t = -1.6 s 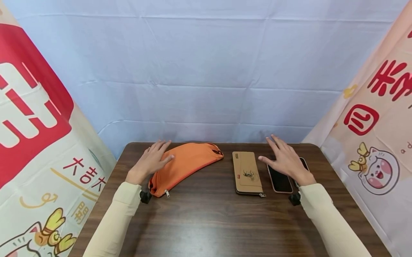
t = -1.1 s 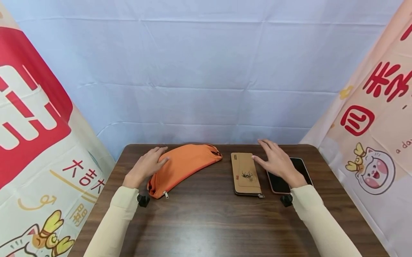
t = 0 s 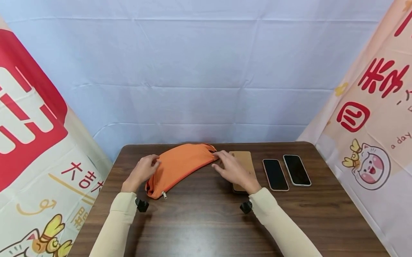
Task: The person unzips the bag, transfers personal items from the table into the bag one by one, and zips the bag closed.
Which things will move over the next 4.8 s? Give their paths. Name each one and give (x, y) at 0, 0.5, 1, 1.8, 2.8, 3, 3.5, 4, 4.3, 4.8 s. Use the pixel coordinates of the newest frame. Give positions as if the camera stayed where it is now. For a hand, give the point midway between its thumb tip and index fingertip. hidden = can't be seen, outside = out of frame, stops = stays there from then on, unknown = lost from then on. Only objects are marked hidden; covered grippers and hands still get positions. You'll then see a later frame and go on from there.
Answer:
left hand: (165, 160) (163, 161) (162, 165) (164, 167) (165, 168) (164, 169) (165, 170) (165, 168) (166, 168) (167, 173)
right hand: (217, 160) (200, 167) (184, 178) (177, 189) (173, 194) (172, 196) (174, 193) stops

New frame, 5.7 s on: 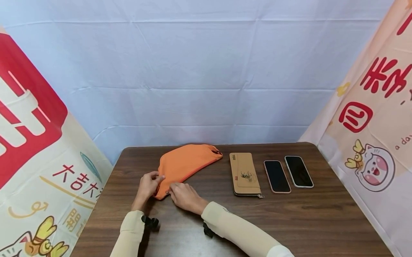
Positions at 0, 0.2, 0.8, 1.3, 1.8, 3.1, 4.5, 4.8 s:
left hand: (169, 176) (169, 176) (169, 176) (165, 174) (167, 181) (171, 181) stops
right hand: (175, 192) (176, 191) (178, 191) (176, 191) (175, 190) (179, 188) (180, 187) (185, 184)

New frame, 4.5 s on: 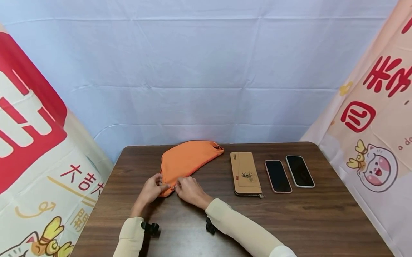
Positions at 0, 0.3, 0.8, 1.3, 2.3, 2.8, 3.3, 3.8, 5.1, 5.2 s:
right hand: (181, 186) (186, 184) (188, 181) (190, 179) (192, 176) (194, 175) (195, 174) (197, 173) (203, 169) (204, 168)

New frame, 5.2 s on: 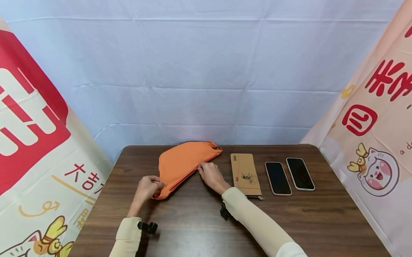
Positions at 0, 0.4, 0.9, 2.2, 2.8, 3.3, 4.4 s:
right hand: (203, 169) (205, 168) (208, 166) (213, 163) (215, 161) (218, 160) (223, 156)

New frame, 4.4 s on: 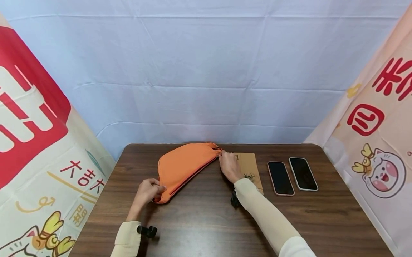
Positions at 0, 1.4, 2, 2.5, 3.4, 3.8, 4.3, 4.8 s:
left hand: (168, 188) (170, 176) (185, 174) (191, 177) (192, 179) (192, 178) (191, 178) (189, 174)
right hand: (224, 155) (220, 158) (208, 170) (204, 176) (201, 179) stops

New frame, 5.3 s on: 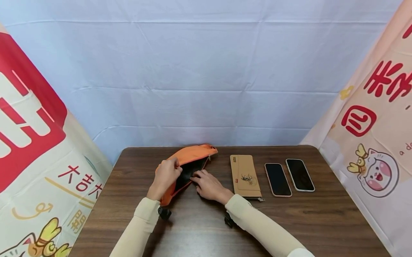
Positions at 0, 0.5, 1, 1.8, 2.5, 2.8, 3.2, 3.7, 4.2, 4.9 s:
left hand: (184, 168) (180, 162) (174, 158) (176, 158) stops
right hand: (198, 182) (198, 183) (198, 182) (198, 182) (202, 177) (205, 175) (211, 171) (219, 167) (228, 163) (240, 163)

